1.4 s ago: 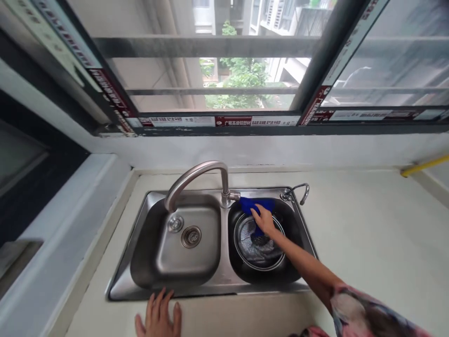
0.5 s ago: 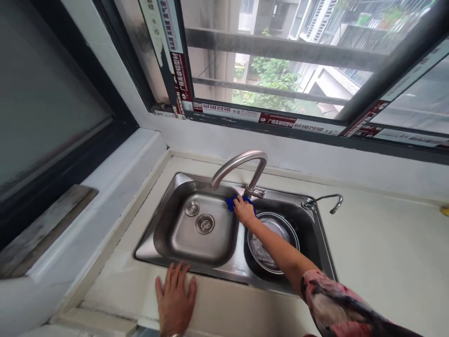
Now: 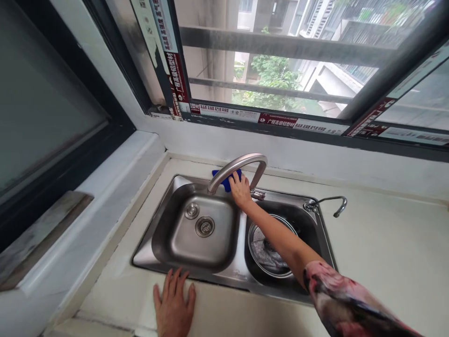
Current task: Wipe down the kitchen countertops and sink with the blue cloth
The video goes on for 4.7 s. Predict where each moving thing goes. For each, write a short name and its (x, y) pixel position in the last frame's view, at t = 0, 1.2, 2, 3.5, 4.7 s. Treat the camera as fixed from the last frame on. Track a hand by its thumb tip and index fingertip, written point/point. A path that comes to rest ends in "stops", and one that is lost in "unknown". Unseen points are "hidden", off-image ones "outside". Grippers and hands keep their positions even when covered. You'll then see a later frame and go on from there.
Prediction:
blue cloth: (227, 179) (215, 269) (237, 280) (244, 284) (200, 247)
left hand: (189, 287)/(187, 274) (191, 285)/(189, 273) (194, 285)/(190, 273) (158, 287)/(147, 277) (166, 280)/(148, 273)
right hand: (233, 187)/(229, 181) (226, 269)/(219, 260) (234, 290)/(232, 284) (242, 290)/(238, 287) (197, 235)/(192, 231)

